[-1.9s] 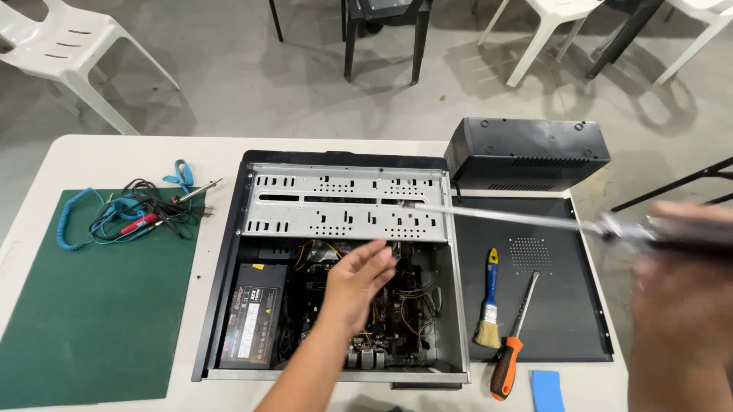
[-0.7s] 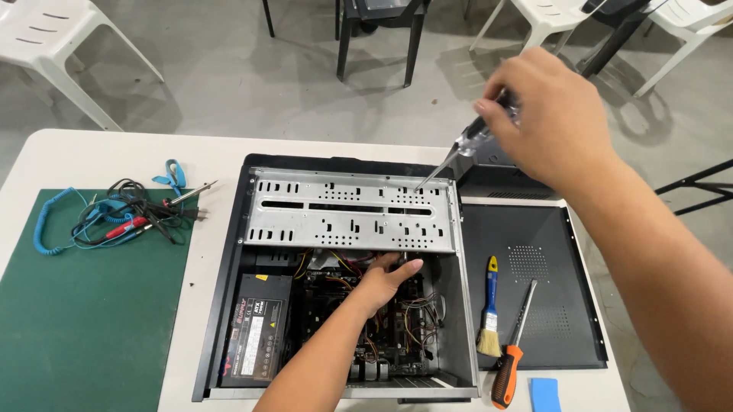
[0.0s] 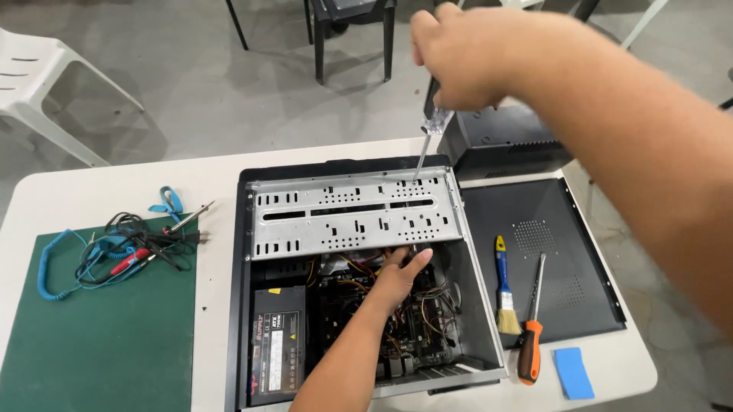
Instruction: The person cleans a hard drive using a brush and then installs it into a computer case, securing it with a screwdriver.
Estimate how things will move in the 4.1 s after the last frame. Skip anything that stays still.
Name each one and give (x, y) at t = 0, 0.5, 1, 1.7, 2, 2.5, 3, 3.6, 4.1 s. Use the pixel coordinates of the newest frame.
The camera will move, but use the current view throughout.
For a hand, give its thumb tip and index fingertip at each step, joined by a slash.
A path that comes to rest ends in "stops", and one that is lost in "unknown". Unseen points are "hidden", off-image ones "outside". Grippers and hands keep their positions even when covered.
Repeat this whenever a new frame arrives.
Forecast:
screwdriver with clear and black handle: (435, 118) (448, 117) (446, 119) (447, 118) (440, 120) (447, 119) (453, 118) (440, 124) (564, 212)
left hand: (427, 249)/(404, 248) (428, 249)/(405, 247) (429, 249)/(409, 244) (428, 248)/(408, 244) (428, 248)/(409, 243) (428, 248)/(408, 244) (428, 249)/(408, 245) (427, 248)/(407, 243) (400, 322)/(395, 302)
right hand: (428, 101)/(443, 53) (436, 82)/(472, 68) (451, 76)/(455, 76) (452, 79)/(454, 82) (443, 83)/(444, 53) (463, 91)/(456, 71) (454, 77)/(468, 71) (435, 86)/(471, 89) (616, 233)/(618, 218)

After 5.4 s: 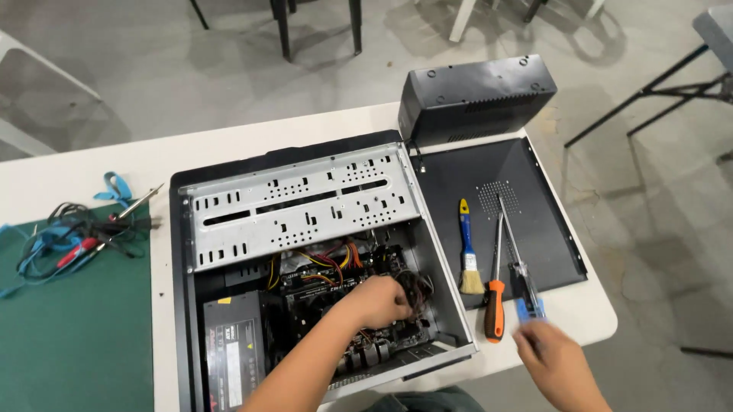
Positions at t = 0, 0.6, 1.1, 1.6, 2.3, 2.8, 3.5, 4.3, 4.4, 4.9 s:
screwdriver with clear and black handle: (520, 272) (509, 261) stops
bundle of thin wires with black connectors: (417, 292) (403, 275) (400, 283) (383, 294) (380, 276) (384, 276) stops
left hand: (411, 310)/(405, 302) (392, 283)/(400, 265) (395, 285)/(396, 288) (381, 302)/(390, 295) (376, 279)/(381, 264) (382, 286)/(387, 263) (378, 276)/(383, 264) (382, 285)/(387, 256) stops

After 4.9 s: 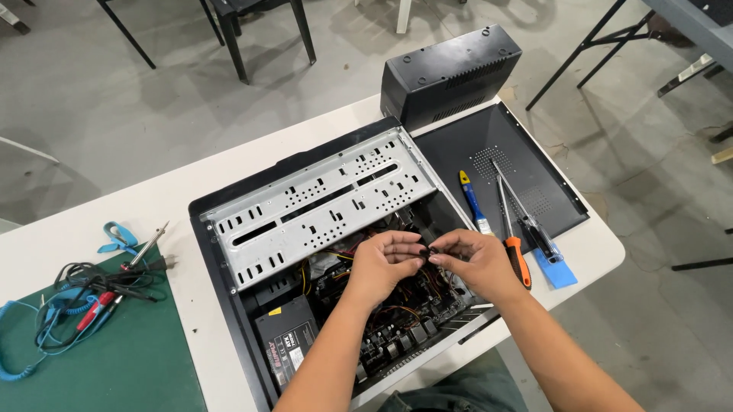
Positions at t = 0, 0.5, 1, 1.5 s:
right hand: (430, 260)/(433, 246) (431, 257)/(434, 241) (431, 257)/(433, 243) (452, 240)/(446, 225)

